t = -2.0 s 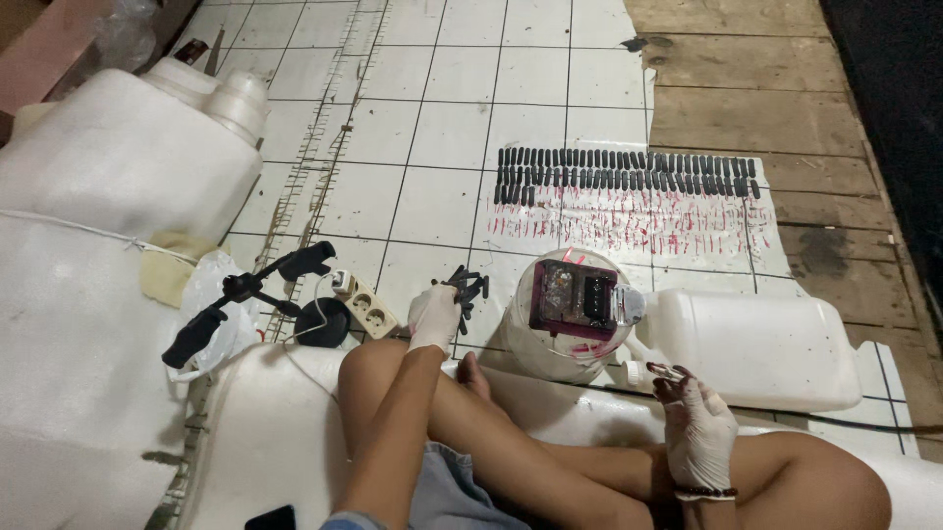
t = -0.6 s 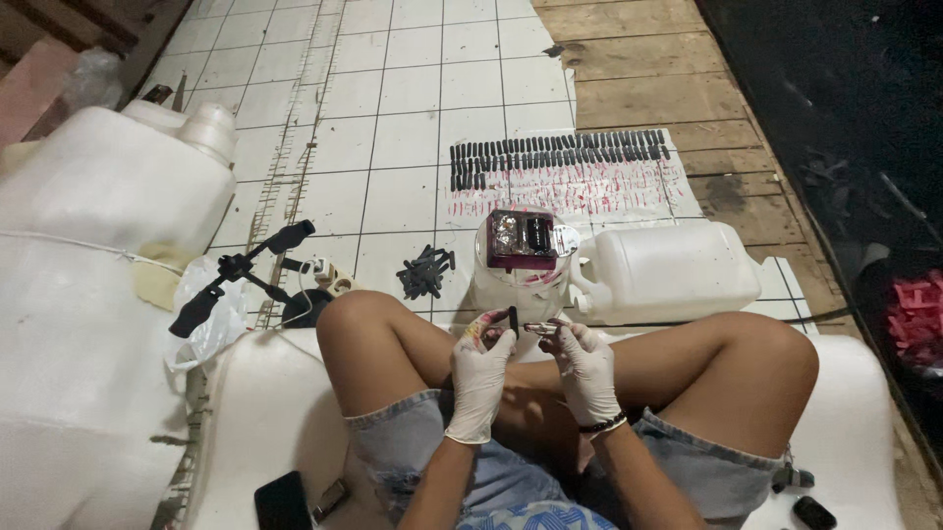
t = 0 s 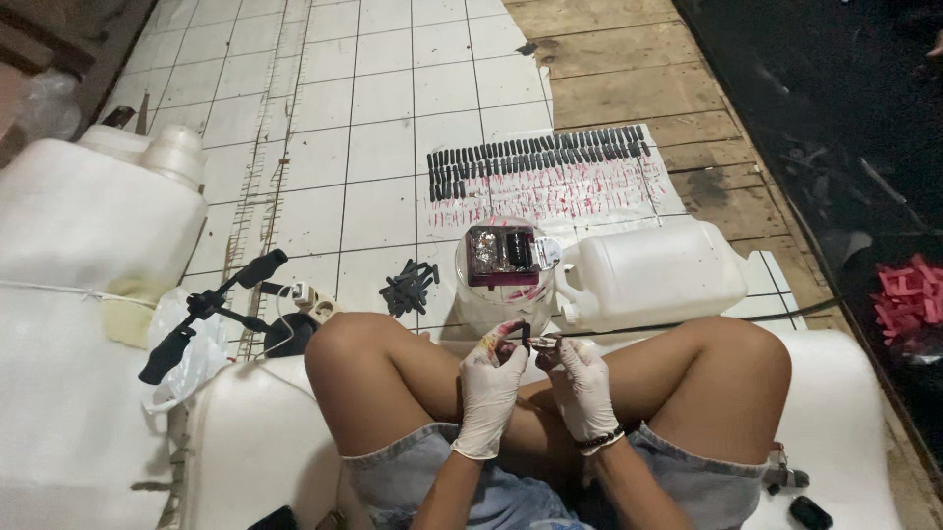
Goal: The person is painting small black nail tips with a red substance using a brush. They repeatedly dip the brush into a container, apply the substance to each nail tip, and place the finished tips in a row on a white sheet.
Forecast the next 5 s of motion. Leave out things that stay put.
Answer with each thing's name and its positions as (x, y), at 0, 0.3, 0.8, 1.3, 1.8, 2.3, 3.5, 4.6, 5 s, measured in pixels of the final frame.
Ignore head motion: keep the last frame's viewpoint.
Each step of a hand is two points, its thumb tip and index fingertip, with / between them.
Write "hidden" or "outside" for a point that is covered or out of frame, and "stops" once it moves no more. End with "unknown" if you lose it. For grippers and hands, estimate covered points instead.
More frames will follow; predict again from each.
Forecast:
small stained white clip: (547, 343) (540, 336) (541, 336) (542, 334) (541, 332) (530, 228) (530, 233) (515, 230) hidden
small black nail tip: (526, 336) (523, 326) (527, 325) (526, 324) (526, 330) (514, 232) (516, 240) hidden hidden
left hand: (521, 346)/(520, 323) (520, 337)/(520, 316) (521, 333)/(524, 310) (521, 332)/(523, 311) (497, 322)/(495, 303) (411, 255)/(411, 249) (418, 251)/(419, 244) stops
right hand: (563, 344)/(547, 340) (556, 336)/(541, 331) (555, 338)/(546, 330) (555, 334)/(545, 331) (555, 335)/(548, 329) (534, 235)/(541, 229) (540, 239)/(545, 234) (521, 236)/(532, 229) (513, 241)/(529, 229)

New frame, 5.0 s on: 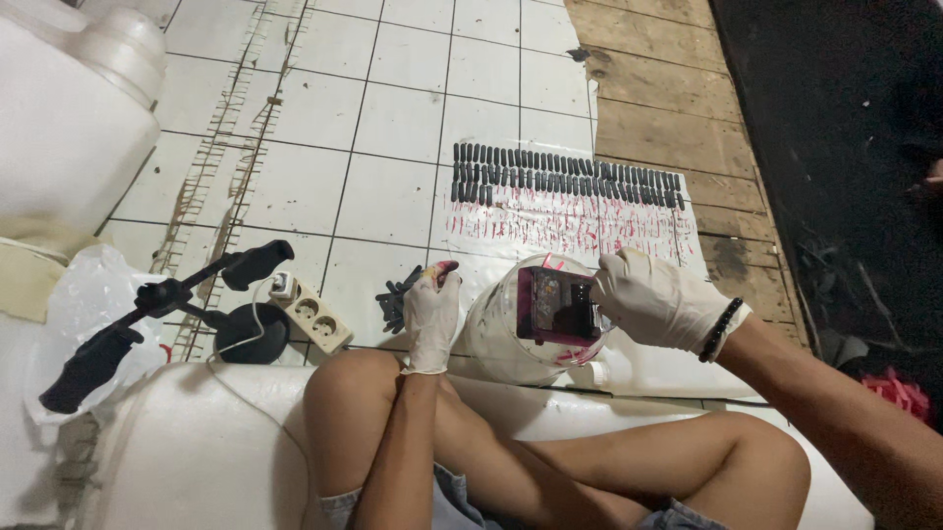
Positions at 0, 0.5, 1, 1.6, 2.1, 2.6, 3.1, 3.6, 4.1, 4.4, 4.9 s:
small stained white clip: hidden hidden hidden (636, 320) (608, 398) (620, 401) (650, 422) (642, 419) (653, 377) (633, 295) (607, 287)
small black nail tip: hidden hidden hidden (617, 327) (609, 387) (601, 396) (604, 419) (604, 420) (631, 370) (615, 295) (591, 292)
left hand: (454, 271)/(454, 263) (455, 274)/(456, 264) (454, 273)/(455, 266) (449, 280)/(451, 269) (616, 424)/(598, 406) (596, 410)/(595, 408) (601, 419)/(595, 409) (599, 421)/(594, 414) (550, 365)/(551, 352) (447, 287)/(453, 290) (445, 279)/(446, 276)
right hand: (595, 305)/(618, 296) (588, 315)/(598, 282) (587, 301)/(602, 292) (639, 316)/(641, 312) (618, 407)/(605, 382) (642, 416)/(641, 402) (666, 433)/(682, 431) (656, 433)/(670, 431) (654, 388)/(662, 374) (637, 301)/(648, 298) (616, 292)/(619, 290)

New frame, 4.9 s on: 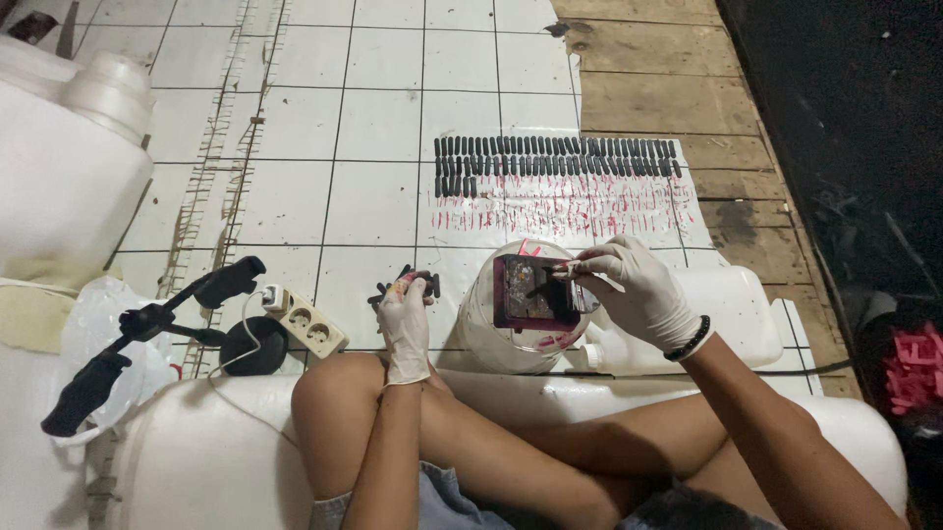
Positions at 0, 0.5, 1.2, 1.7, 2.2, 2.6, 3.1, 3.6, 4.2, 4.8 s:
small stained white clip: (566, 268) (576, 276) (582, 287) (595, 273) (600, 247) (540, 203) (485, 185) (479, 182) (477, 184) (517, 155)
small black nail tip: (550, 275) (562, 289) (572, 297) (588, 281) (589, 239) (529, 201) (477, 187) (470, 185) (470, 186) (480, 184)
left hand: (421, 276)/(424, 273) (423, 277)/(427, 273) (424, 278)/(428, 274) (422, 279)/(427, 276) (430, 275)/(434, 271) (436, 266)/(441, 265) (433, 261)/(444, 258) stops
right hand: (576, 272)/(576, 270) (583, 283)/(590, 277) (587, 287)/(606, 283) (594, 274)/(597, 265) (610, 239)/(610, 241) (545, 197)/(546, 192) (488, 182)/(490, 181) (480, 176)/(481, 177) (481, 176)/(479, 179) (519, 155)/(526, 144)

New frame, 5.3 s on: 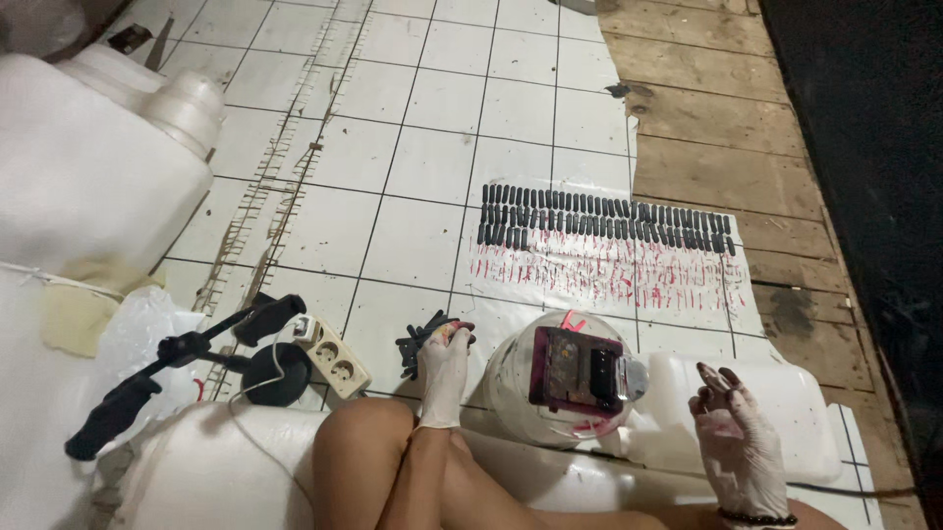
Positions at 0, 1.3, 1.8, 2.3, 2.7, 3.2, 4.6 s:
small stained white clip: (713, 386) (589, 491) (624, 458) (633, 453) (637, 483) (596, 503) (669, 390)
small black nail tip: hidden hidden hidden (435, 322) (502, 407) (584, 497) (650, 378)
left hand: (465, 332)/(466, 351) (571, 511)/(571, 483) (419, 333)/(423, 328) (423, 328)/(427, 321) (495, 423)/(496, 388) (577, 514)/(576, 488) (476, 346)/(476, 322)
right hand: (735, 396)/(727, 374) (602, 499)/(603, 489) (649, 463)/(645, 459) (658, 459)/(647, 454) (668, 494)/(653, 488) (619, 512)/(610, 505) (672, 400)/(683, 373)

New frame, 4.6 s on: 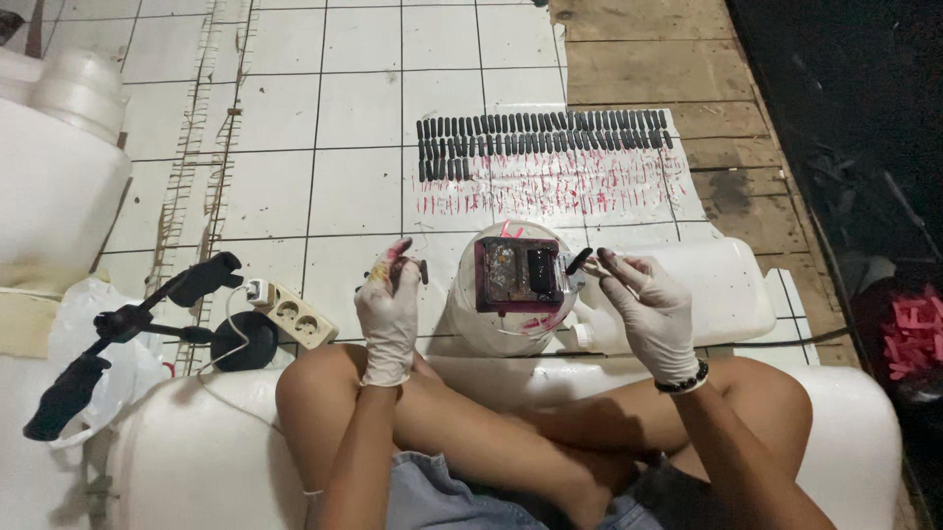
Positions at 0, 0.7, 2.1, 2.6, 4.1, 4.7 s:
small stained white clip: (597, 268) (546, 248) (559, 265) (603, 273) (598, 397) (600, 404)
small black nail tip: (579, 261) (529, 256) (544, 271) (586, 281) (599, 385) (600, 384)
left hand: (413, 265)/(409, 242) (410, 251)/(401, 240) (411, 251)/(410, 242) (406, 265)/(404, 252) (598, 414)/(590, 399) (602, 424)/(597, 405)
right hand: (601, 277)/(607, 250) (558, 254)/(554, 247) (567, 270)/(573, 265) (611, 265)/(601, 250) (615, 403)/(596, 385) (624, 415)/(608, 393)

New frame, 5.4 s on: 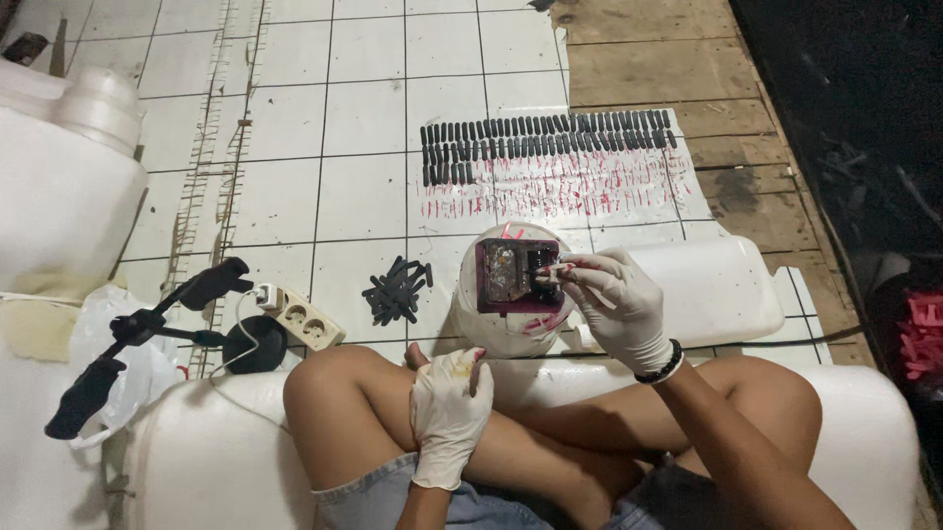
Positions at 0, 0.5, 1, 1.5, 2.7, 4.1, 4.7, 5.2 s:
small stained white clip: (551, 272) (559, 275) (572, 280) (591, 288) (581, 385) (588, 389) (575, 399) (592, 302)
small black nail tip: (535, 275) (545, 284) (555, 285) (579, 293) (572, 360) (548, 389) (545, 388) (571, 298)
left hand: (482, 364)/(480, 352) (481, 362)/(479, 351) (480, 363)/(478, 350) (477, 364)/(477, 352) (573, 411)/(559, 377) (538, 386)/(535, 379) (545, 395)/(538, 382) (430, 290)/(435, 285)
right hand: (564, 282)/(568, 272) (569, 285)/(568, 273) (578, 289)/(584, 287) (598, 279)/(601, 276) (600, 393)/(582, 373) (606, 405)/(610, 393) (587, 412)/(595, 399) (593, 314)/(597, 293)

